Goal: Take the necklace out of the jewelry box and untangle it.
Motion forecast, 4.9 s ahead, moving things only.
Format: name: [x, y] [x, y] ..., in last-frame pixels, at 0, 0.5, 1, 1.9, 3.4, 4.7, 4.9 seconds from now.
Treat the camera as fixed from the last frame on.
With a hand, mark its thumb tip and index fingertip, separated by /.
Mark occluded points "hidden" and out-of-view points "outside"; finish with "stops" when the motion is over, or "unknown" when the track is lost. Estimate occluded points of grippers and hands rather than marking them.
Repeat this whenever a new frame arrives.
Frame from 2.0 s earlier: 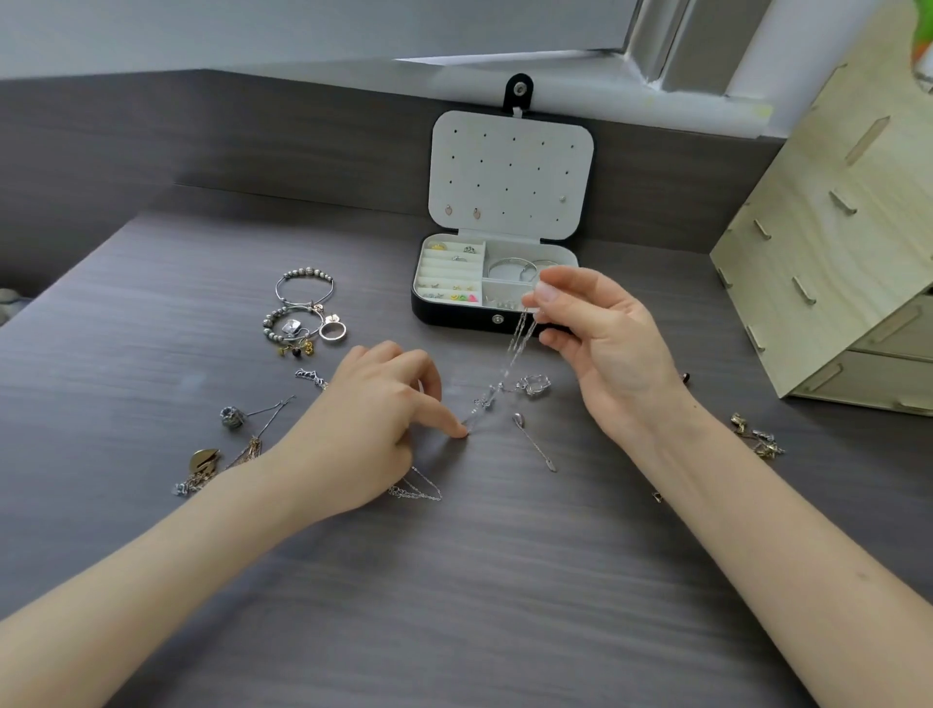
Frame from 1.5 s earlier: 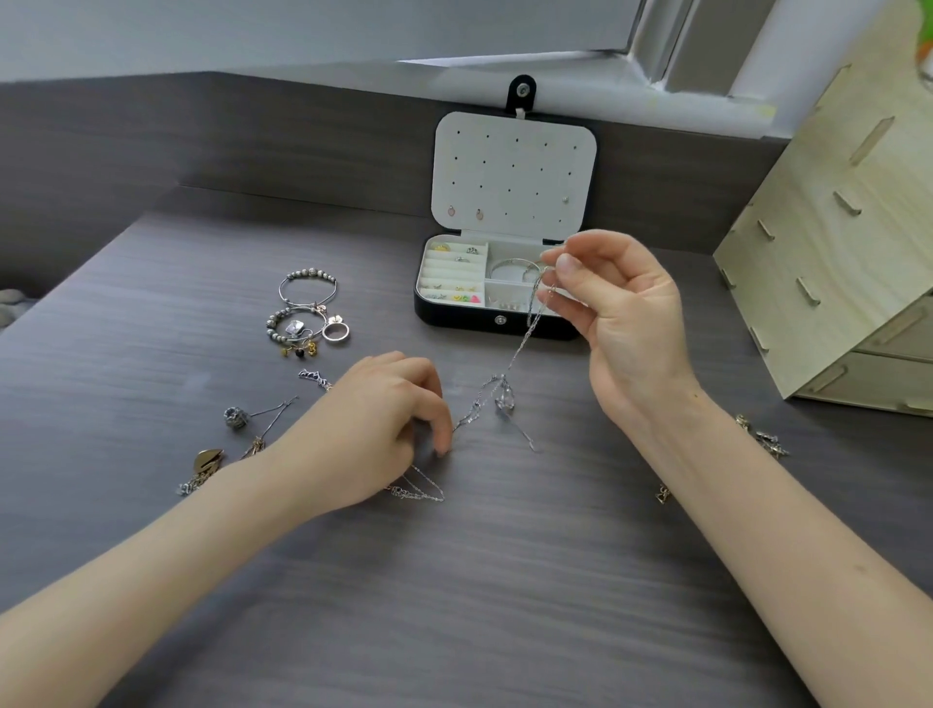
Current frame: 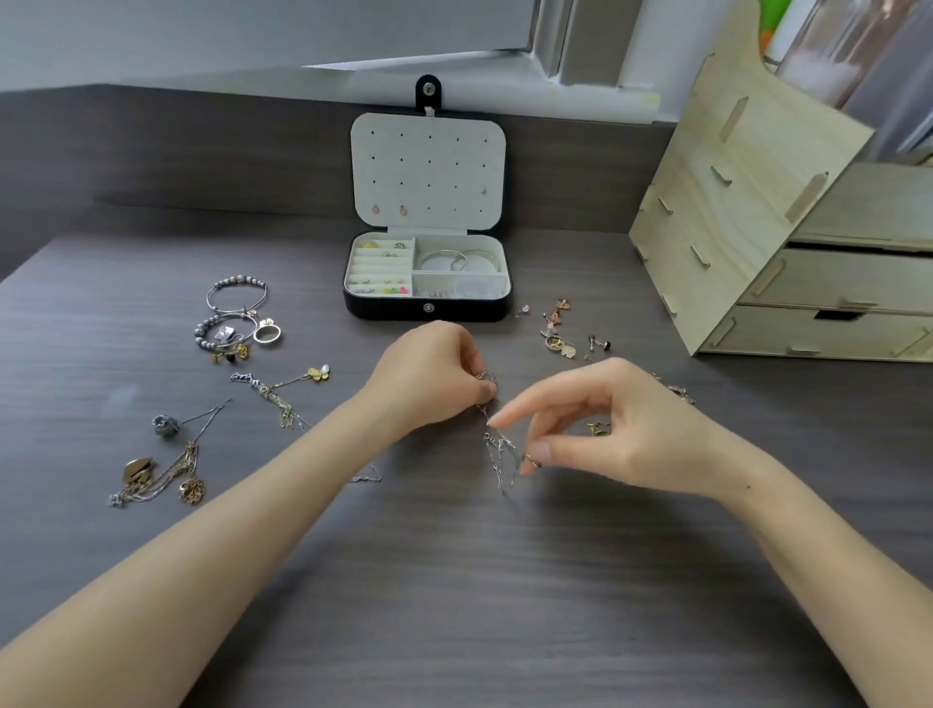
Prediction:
silver necklace with large square pendant: [488, 412] [472, 395] [446, 357] [396, 369] [407, 275] [452, 457] [482, 456]
thin silver necklace with small pendant: [500, 460] [504, 470] [495, 461] [520, 539] [511, 511] [535, 480] [535, 487]
left hand: [494, 381]/[479, 378] [467, 346]/[453, 344] [445, 309]/[428, 310] [345, 266]/[326, 277] [311, 143]/[317, 158] [455, 376]/[462, 381] [504, 429]/[498, 414]
right hand: [525, 444]/[492, 428] [515, 391]/[501, 380] [456, 400]/[459, 413] [510, 512]/[491, 489] [468, 389]/[463, 406] [521, 447]/[490, 411] [518, 451]/[492, 419]

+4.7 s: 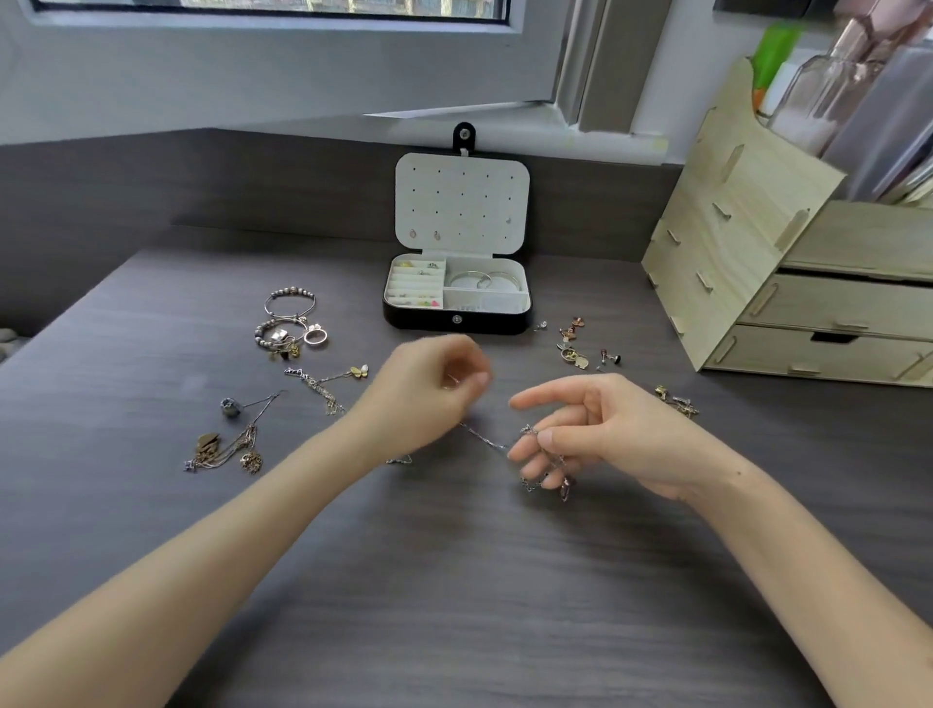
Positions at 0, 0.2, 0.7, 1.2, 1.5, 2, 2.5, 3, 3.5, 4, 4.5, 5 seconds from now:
silver necklace with large square pendant: [478, 435] [503, 433] [497, 421] [481, 417] [486, 415] [460, 373] [271, 341] [162, 365] [226, 372] [197, 368] stops
thin silver necklace with small pendant: [548, 467] [548, 472] [535, 473] [533, 457] [538, 460] [540, 486] [540, 486] [540, 486] [540, 486] [540, 486] [539, 480] [535, 489]
left hand: [480, 375]/[486, 379] [522, 419]/[517, 408] [498, 415]/[493, 393] [506, 424]/[499, 422] [489, 409]/[492, 408] [487, 292]/[482, 281] [159, 295]/[134, 298] [59, 345]/[49, 329] [77, 328]/[83, 313] [432, 373]/[430, 377] [526, 455]/[519, 458] [503, 439]/[501, 442]
right hand: [537, 438]/[510, 406] [534, 441]/[512, 412] [507, 439]/[494, 422] [515, 408]/[517, 423] [527, 394]/[544, 423] [440, 383]/[433, 370] [360, 368]/[357, 384] [255, 347]/[247, 348] [298, 338]/[281, 339] [546, 401]/[543, 402] [544, 519]/[571, 490] [540, 514]/[537, 491]

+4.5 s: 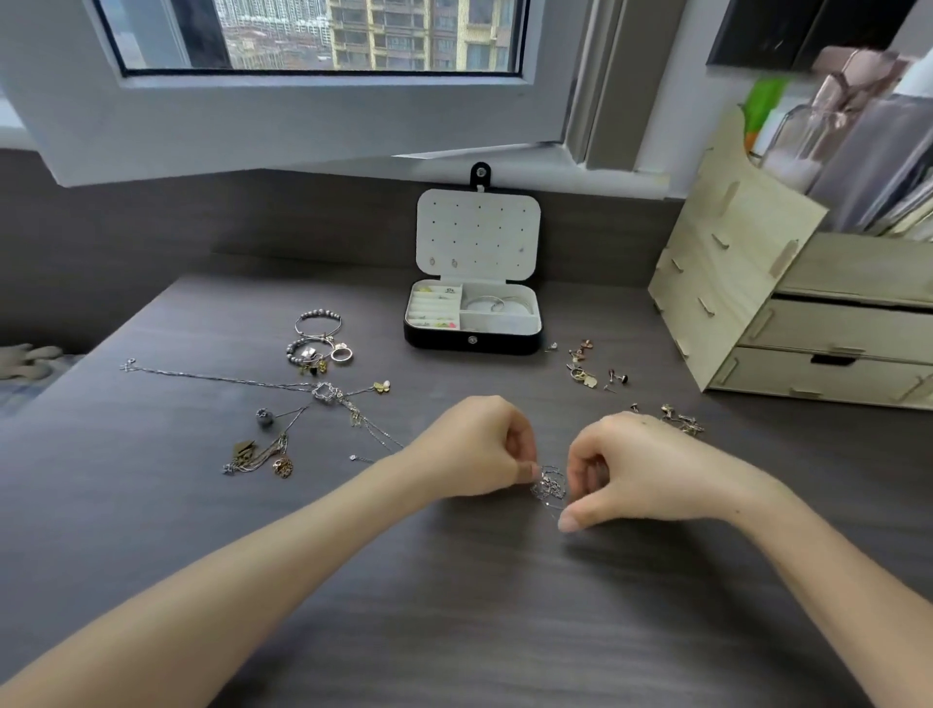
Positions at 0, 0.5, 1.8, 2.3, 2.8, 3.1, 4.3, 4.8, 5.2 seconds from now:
thin silver necklace with small pendant: [550, 488] [546, 496] [518, 249] [376, 292] [196, 385] [197, 399] stops
gold necklace with black swan pendant: [261, 458] [261, 458] [261, 458] [261, 458] [261, 458] [261, 458] [271, 457] [354, 550] [463, 550]
silver necklace with round bead pendant: [280, 418] [280, 418] [280, 418] [280, 418] [280, 418] [280, 418] [279, 428] [328, 554] [449, 548]
left hand: [538, 466]/[531, 467] [516, 450]/[514, 453] [520, 293]/[519, 299] [336, 309]/[337, 319] [103, 395]/[97, 378] [86, 397]/[86, 388] [271, 458]/[261, 457] [349, 520]/[338, 535] [456, 513]/[445, 536]
right hand: [554, 524]/[580, 499] [550, 521]/[547, 498] [505, 165]/[490, 190] [490, 238]/[491, 222] [300, 348]/[278, 350] [309, 351]/[277, 360] [301, 491]/[278, 481] [429, 531]/[382, 551] [527, 518]/[497, 535]

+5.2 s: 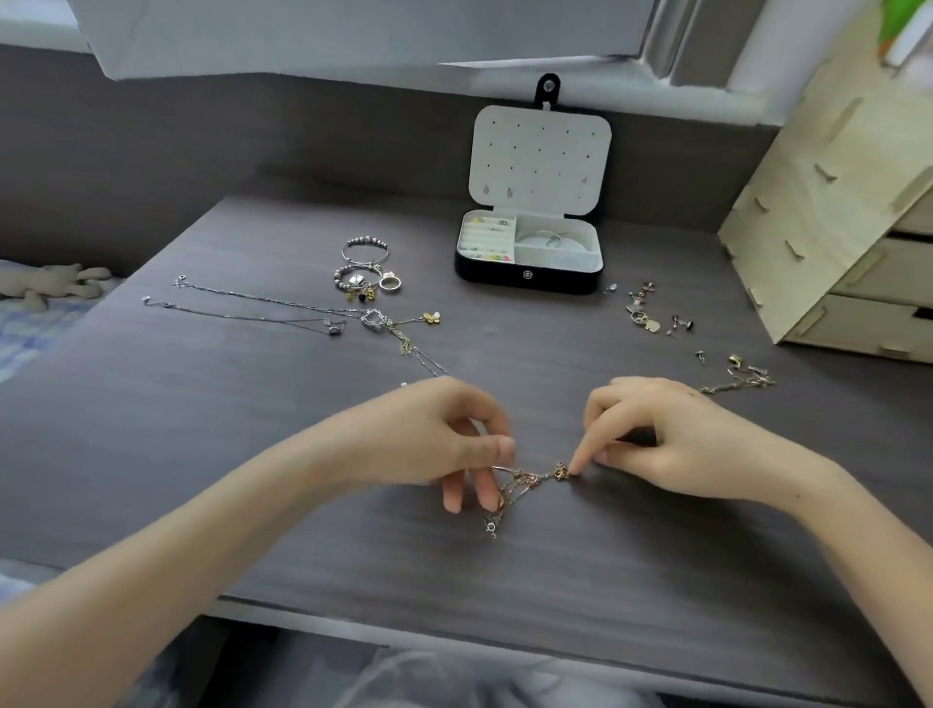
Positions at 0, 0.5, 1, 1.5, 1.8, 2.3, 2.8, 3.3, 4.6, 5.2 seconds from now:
gold necklace with black swan pendant: [522, 480] [515, 482] [526, 476] [495, 438] [504, 419] [528, 410] [538, 426] stops
silver necklace with round bead pendant: [503, 479] [509, 500] [506, 477] [461, 445] [462, 447] [476, 450] [483, 446] [483, 446] [531, 440] [530, 440]
left hand: [516, 444]/[504, 466] [513, 490]/[499, 483] [495, 470]/[480, 462] [515, 429]/[488, 413] [506, 397]/[496, 391] [505, 367]/[495, 363] [533, 349]/[541, 351] [531, 399]/[515, 393] [538, 424]/[526, 410] [533, 423]/[525, 412]
right hand: [584, 456]/[555, 470] [537, 483]/[538, 467] [546, 469]/[543, 460] [499, 464]/[503, 442] [491, 463]/[497, 462] [520, 450]/[542, 435] [539, 419]/[539, 404] [542, 394]/[553, 406] [549, 358]/[550, 364] [538, 381]/[548, 386]

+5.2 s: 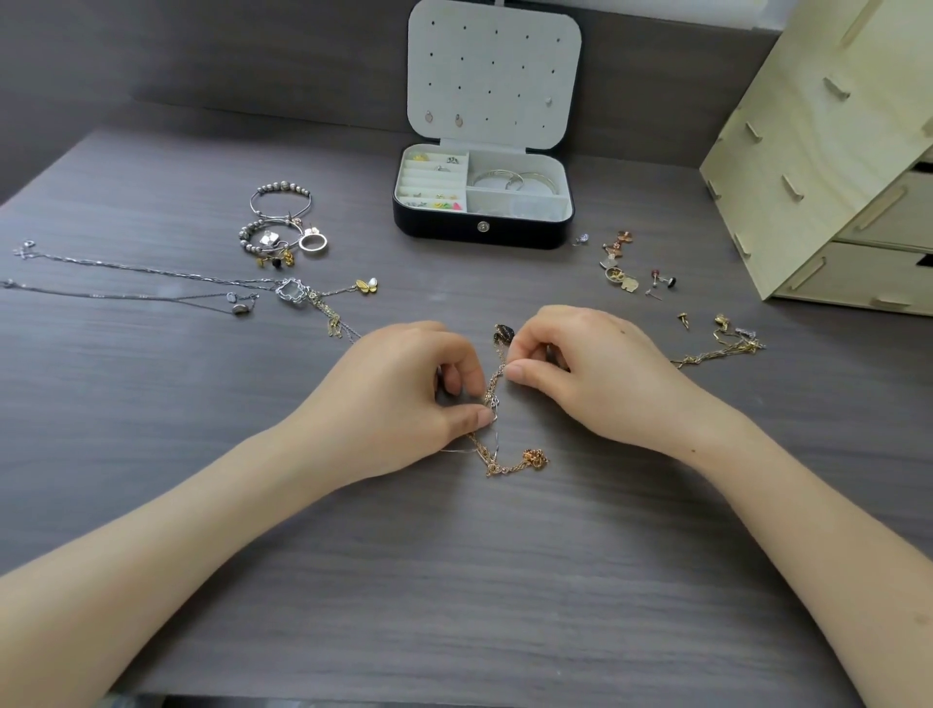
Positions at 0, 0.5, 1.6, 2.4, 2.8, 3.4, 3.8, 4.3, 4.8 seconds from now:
gold necklace with black swan pendant: [491, 423] [490, 419] [492, 436] [504, 407] [513, 419] [509, 416] [483, 397] [499, 405] [494, 402]
silver necklace with round bead pendant: [488, 438] [482, 438] [469, 448] [550, 433] [539, 430] [549, 433] [478, 421] [531, 430] [514, 423]
left hand: [493, 416]/[482, 405] [489, 414]/[477, 406] [486, 395]/[486, 390] [449, 366]/[472, 364] [520, 392]/[520, 391] [513, 358]/[512, 365] [500, 313]/[504, 309] [486, 398]/[488, 401] [477, 430]/[496, 437]
right hand: [498, 361]/[510, 368] [482, 332]/[482, 328] [561, 389]/[493, 397] [624, 409]/[594, 433] [528, 398]/[539, 403] [558, 364]/[566, 377] [578, 356]/[564, 353] [500, 455]/[511, 439] [523, 380]/[539, 395]

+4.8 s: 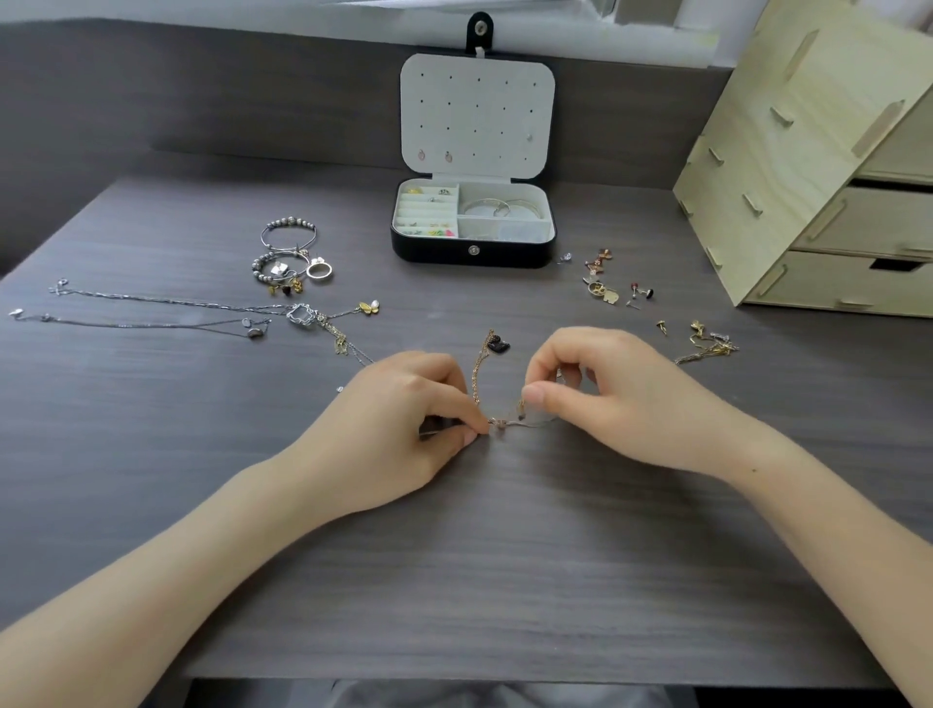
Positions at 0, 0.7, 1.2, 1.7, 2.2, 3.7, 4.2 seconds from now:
gold necklace with black swan pendant: [488, 406] [494, 443] [490, 444] [479, 430] [480, 437] stops
silver necklace with round bead pendant: [507, 425] [510, 427] [492, 438] [490, 422] [507, 437] [475, 445] [470, 444]
left hand: [474, 432]/[492, 438] [470, 451]/[488, 463] [479, 432]/[477, 434] [453, 421]/[469, 423] [461, 424]/[464, 427] [392, 405]/[467, 423] [386, 428]/[464, 448]
right hand: [513, 384]/[528, 397] [549, 482]/[560, 483] [493, 412]/[503, 415] [502, 412]/[517, 413] [535, 426]/[560, 430] [464, 403]/[486, 418] [457, 415]/[482, 415]

